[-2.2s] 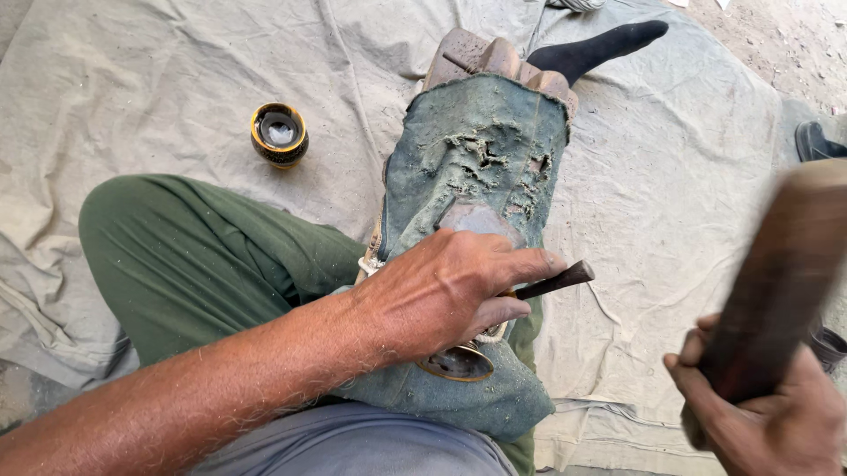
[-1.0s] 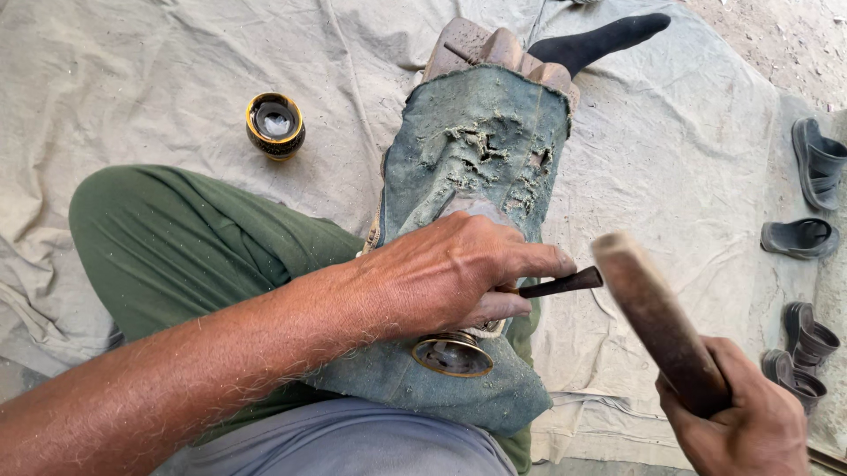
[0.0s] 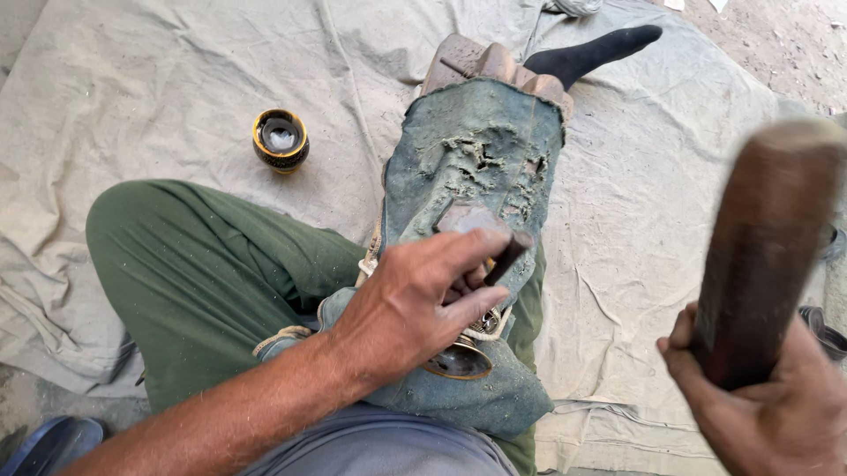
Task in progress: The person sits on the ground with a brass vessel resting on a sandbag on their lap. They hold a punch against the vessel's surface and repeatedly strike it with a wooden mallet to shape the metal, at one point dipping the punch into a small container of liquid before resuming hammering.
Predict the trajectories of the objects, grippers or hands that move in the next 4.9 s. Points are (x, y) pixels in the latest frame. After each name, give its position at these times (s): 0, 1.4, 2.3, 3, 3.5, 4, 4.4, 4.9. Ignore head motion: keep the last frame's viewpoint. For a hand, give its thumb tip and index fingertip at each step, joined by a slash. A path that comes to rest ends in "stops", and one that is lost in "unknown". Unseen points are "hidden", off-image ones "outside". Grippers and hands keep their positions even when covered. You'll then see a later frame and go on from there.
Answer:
wooden mallet: (761, 262) (756, 251) (776, 260) (701, 298) (749, 244) (690, 194) (715, 216) (771, 223)
dark metal punch: (504, 262) (524, 269) (531, 272) (535, 274) (484, 243) (497, 253) (499, 256) (502, 260)
left hand: (505, 296)/(509, 241) (509, 306)/(537, 246) (510, 307)/(543, 252) (514, 309)/(548, 252) (487, 285)/(483, 232) (492, 291)/(500, 232) (491, 297)/(506, 240) (491, 296)/(512, 238)
right hand: (668, 355)/(695, 323) (696, 360)/(707, 331) (678, 363)/(692, 327) (662, 359)/(690, 317) (661, 342)/(690, 304) (682, 302)/(698, 265) (689, 311)/(706, 264) (704, 336)/(721, 298)

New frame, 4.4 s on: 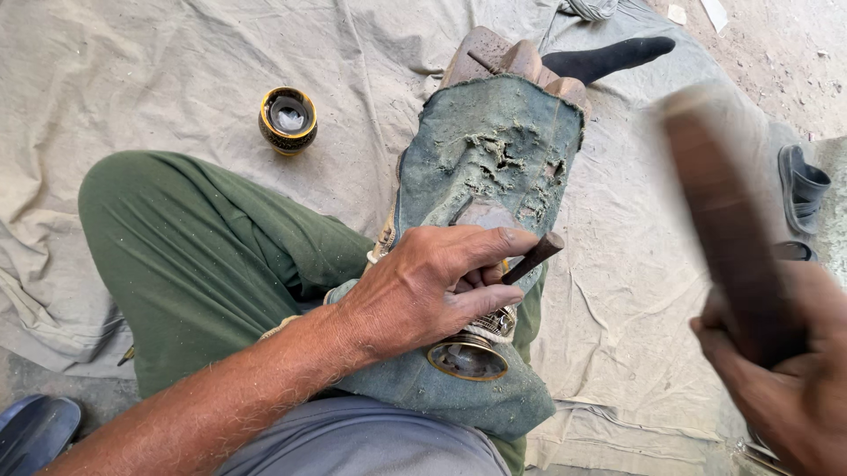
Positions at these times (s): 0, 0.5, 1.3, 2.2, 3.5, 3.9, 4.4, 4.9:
wooden mallet: (731, 235) (782, 246) (682, 296) (624, 326) (657, 251) (674, 268) (666, 269) (693, 254)
dark metal punch: (527, 262) (530, 266) (535, 270) (495, 249) (501, 257) (502, 258) stops
left hand: (514, 302)/(535, 245) (515, 301)/(542, 244) (517, 306)/(552, 244) (495, 290)/(501, 237) (495, 298)/(507, 235) (498, 298)/(510, 236) (497, 299)/(516, 237) (499, 299)/(520, 237)
right hand: (696, 325)/(717, 281) (706, 350)/(727, 315) (702, 369)/(728, 334) (665, 397)/(674, 345) (718, 311)/(729, 262) (726, 328)/(732, 284) (716, 327)/(736, 283) (716, 332)/(739, 285)

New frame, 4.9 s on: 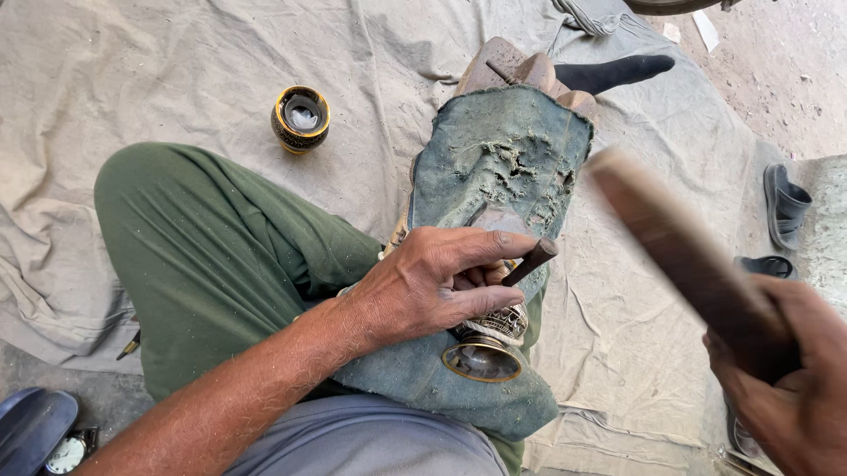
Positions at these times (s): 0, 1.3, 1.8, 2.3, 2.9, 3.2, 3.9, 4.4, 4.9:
wooden mallet: (693, 267) (644, 250) (665, 211) (693, 197) (637, 270) (639, 256) (757, 181) (706, 193) (635, 300)
dark metal punch: (525, 266) (498, 253) (500, 255) (502, 257) (504, 262) (505, 261) (506, 259) (504, 257) (485, 223)
left hand: (516, 304)/(538, 246) (501, 293)/(500, 243) (501, 297)/(502, 240) (503, 301)/(508, 246) (499, 301)/(514, 245) (499, 302)/(513, 244) (500, 302)/(515, 242) (497, 300)/(512, 241) (494, 271)/(497, 213)
right hand: (714, 342)/(737, 298) (729, 302)/(724, 252) (726, 284)/(736, 237) (722, 301)/(739, 255) (715, 319)/(715, 268) (720, 309)/(727, 257) (701, 305)/(708, 254) (700, 292)/(718, 262) (628, 376)/(645, 348)

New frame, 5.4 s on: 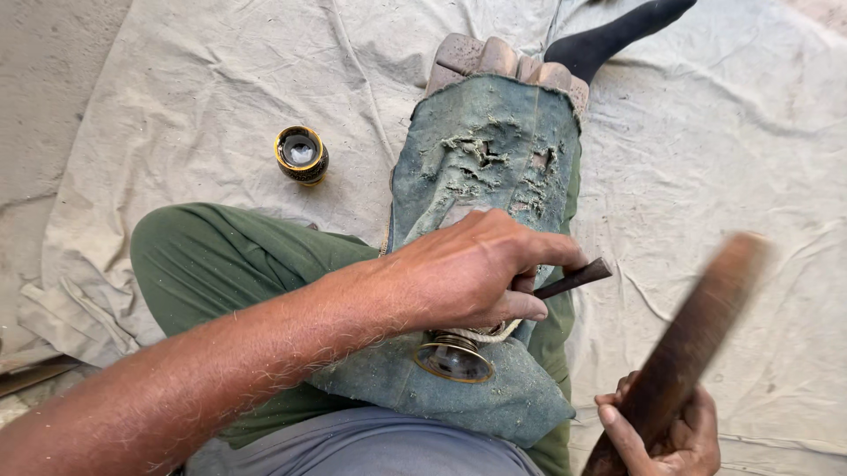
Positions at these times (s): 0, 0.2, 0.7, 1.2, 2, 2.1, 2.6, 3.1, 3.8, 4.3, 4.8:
wooden mallet: (678, 357) (630, 355) (646, 367) (721, 358) (746, 320) (659, 323) (760, 337) (786, 363) (717, 259) (831, 200) outside
dark metal punch: (566, 282) (572, 295) (581, 322) (571, 302) (558, 280) (557, 281) (554, 277) (540, 269) (525, 254) (512, 248) (494, 248)
left hand: (536, 318)/(582, 263) (544, 329)/(593, 283) (543, 330)/(596, 314) (535, 334)/(591, 286) (528, 319)/(570, 266) (530, 320)/(573, 266) (524, 316)/(568, 262) (517, 309)/(564, 252) (506, 297)/(538, 240) (495, 293)/(523, 233) (483, 293)/(510, 226)
right hand: (606, 402)/(650, 372) (566, 400)/(592, 372) (598, 409)/(623, 385) (638, 408)/(665, 381) (657, 383)/(673, 347) (665, 398)/(677, 363) (672, 368)/(690, 337) (708, 363)/(738, 332) (741, 345)/(754, 297) (753, 320)/(776, 270) (769, 303)/(814, 247)

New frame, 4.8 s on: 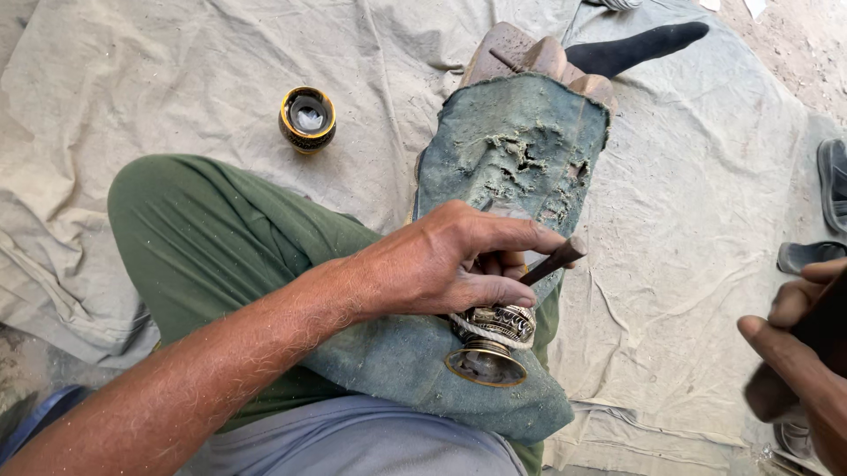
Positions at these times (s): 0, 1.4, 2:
wooden mallet: (814, 346) (699, 200) (622, 329)
dark metal punch: (549, 264) (506, 250) (444, 284)
left hand: (532, 307)/(569, 245) (502, 297)/(508, 242) (454, 323)/(457, 275)
right hand: (741, 332)/(786, 289) (736, 269)/(752, 214) (584, 361)/(606, 352)

